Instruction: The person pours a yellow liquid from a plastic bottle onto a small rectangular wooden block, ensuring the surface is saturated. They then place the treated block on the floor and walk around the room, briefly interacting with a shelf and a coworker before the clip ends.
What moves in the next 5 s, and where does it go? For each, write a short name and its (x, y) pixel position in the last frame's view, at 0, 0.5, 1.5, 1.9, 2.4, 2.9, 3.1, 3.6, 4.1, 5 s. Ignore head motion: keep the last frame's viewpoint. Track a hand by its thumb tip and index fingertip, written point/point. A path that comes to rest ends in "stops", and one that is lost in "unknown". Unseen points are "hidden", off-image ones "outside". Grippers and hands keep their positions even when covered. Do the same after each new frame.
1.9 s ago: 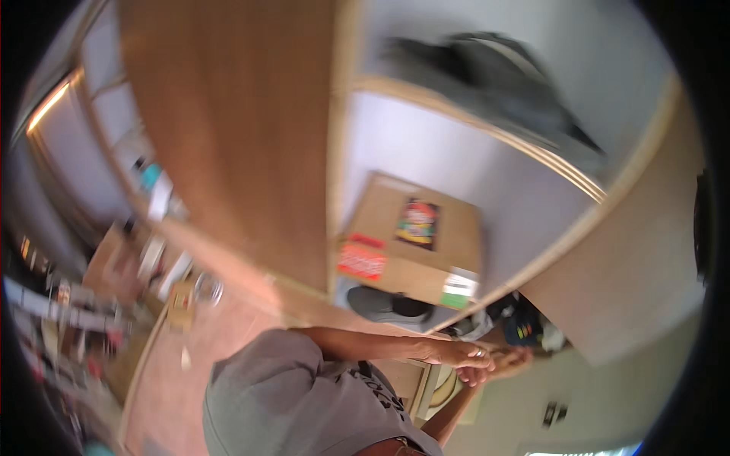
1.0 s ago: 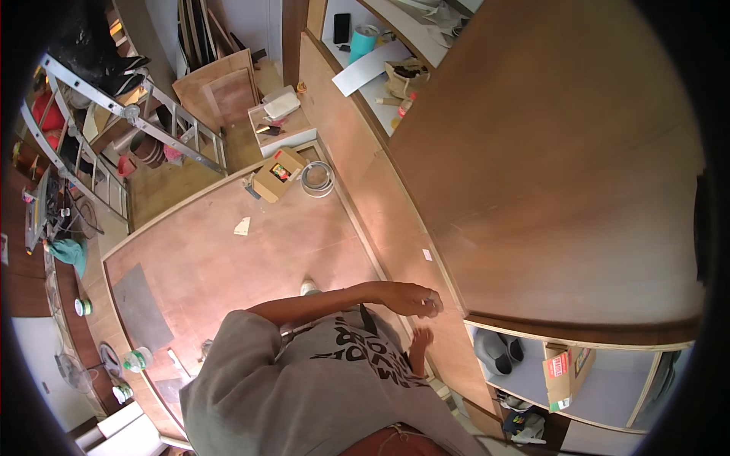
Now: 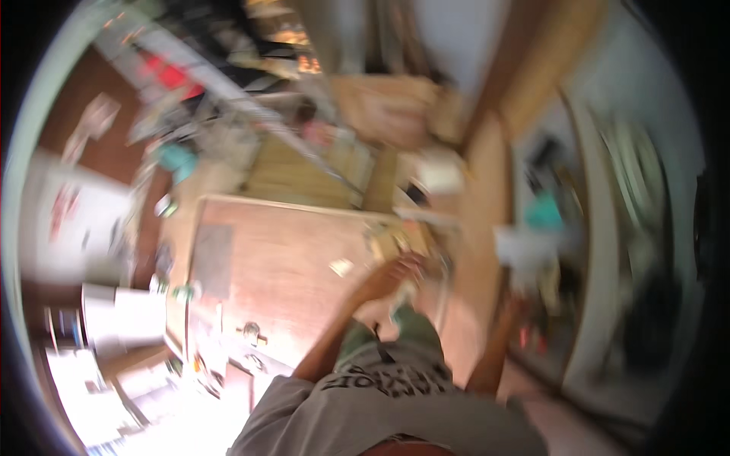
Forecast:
small hand saw with wooden handle: hidden hidden (506, 291) (461, 302) (404, 273) (389, 268) (385, 266) (355, 271) (329, 291) (287, 321)
left hand: (410, 276)/(417, 265) (424, 277)/(422, 275) (305, 191)/(306, 197) (309, 258)/(307, 247) (296, 327)/(296, 322) (350, 282)/(356, 273) (356, 290)/(363, 285) (358, 287)/(363, 298) (332, 298)/(329, 309) (292, 323)/(295, 330)
right hand: (520, 278)/(520, 278) (532, 268)/(533, 267) (516, 290)/(512, 282) (460, 297)/(459, 294) (380, 287)/(388, 282) (375, 291)/(378, 285) (371, 290)/(374, 285) (347, 305)/(351, 296) (405, 317)/(407, 315) (395, 295)/(398, 294)

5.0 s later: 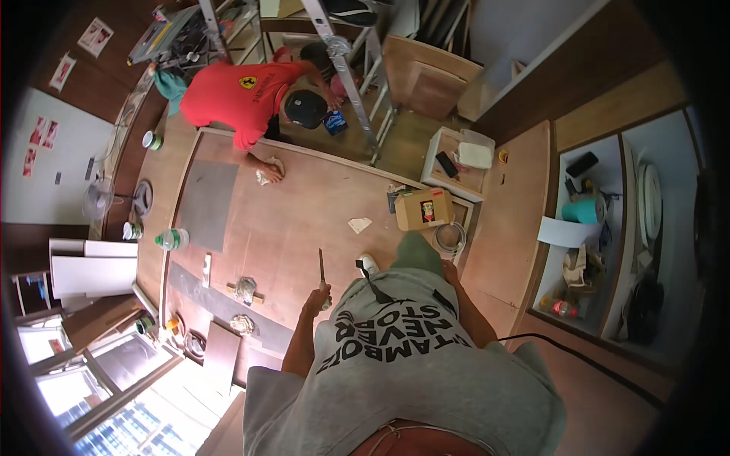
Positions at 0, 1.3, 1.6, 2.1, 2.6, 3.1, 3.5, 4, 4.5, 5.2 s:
small hand saw with wooden handle: (323, 283) (258, 237) (237, 239) (180, 211) (188, 218) (196, 224) (186, 208) (184, 209) (168, 172) (149, 141)
left hand: (330, 285)/(331, 294) (264, 234)/(273, 242) (239, 233)/(245, 242) (183, 210)/(194, 215) (235, 238)/(243, 246) (198, 224)/(201, 229) (188, 206)/(190, 213) (186, 208)/(190, 215) (168, 172)/(172, 177) (151, 140)/(154, 145)
right hand: (437, 260)/(437, 260) (317, 87)/(317, 87) (290, 122)/(291, 124) (228, 115)/(231, 115) (251, 152)/(253, 153) (241, 148)/(246, 149) (266, 146)/(270, 147) (249, 123)/(251, 124) (188, 50)/(196, 47) (199, 68)/(201, 68)

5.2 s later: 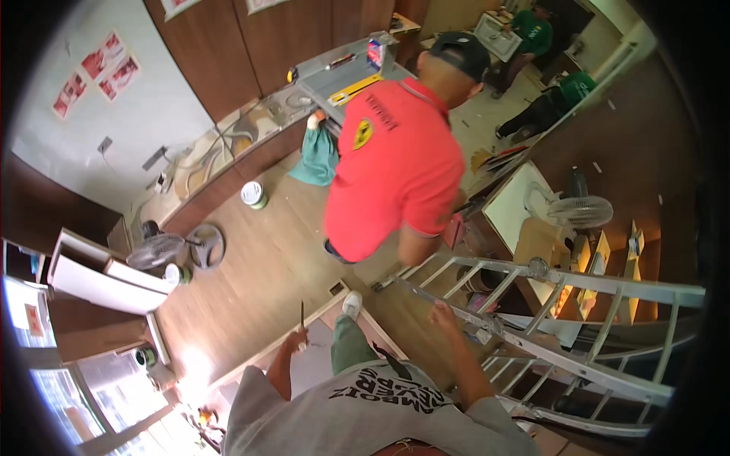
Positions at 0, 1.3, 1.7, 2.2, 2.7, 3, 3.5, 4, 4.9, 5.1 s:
small hand saw with wooden handle: (302, 326) (319, 287) (328, 285) (331, 287) (333, 289) (332, 290) (351, 269) (351, 281) hidden hidden
left hand: (308, 335)/(309, 342) (323, 291)/(320, 299) (333, 288)/(330, 297) (341, 292)/(336, 299) (337, 291)/(332, 298) (338, 291)/(331, 297) (350, 279)/(343, 280) (347, 287)/(339, 287) (424, 320)/(419, 315) (457, 328)/(453, 323)
right hand: (434, 310)/(434, 308) (389, 358)/(382, 358) (393, 354)/(387, 356) (536, 178)/(546, 167) (581, 106)/(601, 106) (604, 141)/(625, 144) (591, 157)/(616, 154) (389, 331)/(398, 319) (408, 390)/(408, 388) (406, 407)/(405, 406)

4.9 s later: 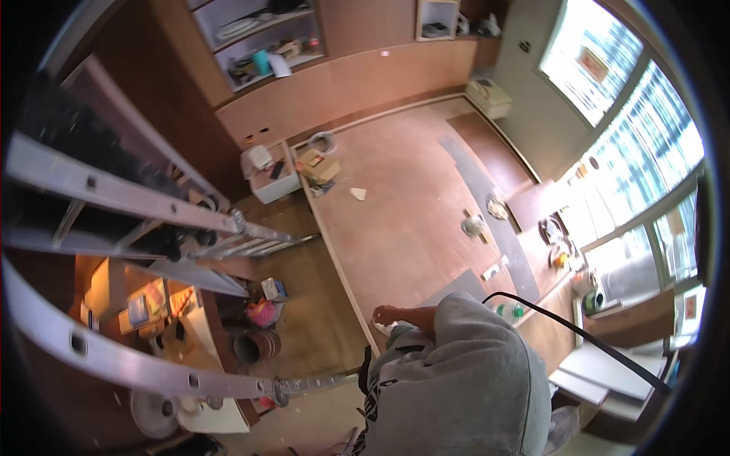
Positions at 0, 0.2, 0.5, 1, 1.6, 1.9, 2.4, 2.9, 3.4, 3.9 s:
small hand saw with wooden handle: hidden hidden hidden hidden hidden (359, 426) (416, 421) (380, 414) (360, 389) hidden
left hand: (343, 401)/(345, 403) (312, 385)/(313, 386) (310, 372)/(309, 373) (324, 374)/(322, 372) (345, 419)/(344, 414) (366, 423)/(376, 425) (414, 418)/(424, 415) (380, 409)/(392, 409) (366, 381)/(367, 378) (399, 399)/(410, 397)
right hand: (373, 324)/(372, 321) (381, 307)/(381, 304) (425, 299)/(427, 296) (430, 375)/(431, 375) (432, 343)/(430, 342) (421, 332)/(422, 332) (340, 320)/(337, 317) (397, 302)/(403, 302) (391, 286)/(397, 287) (369, 280)/(368, 280)

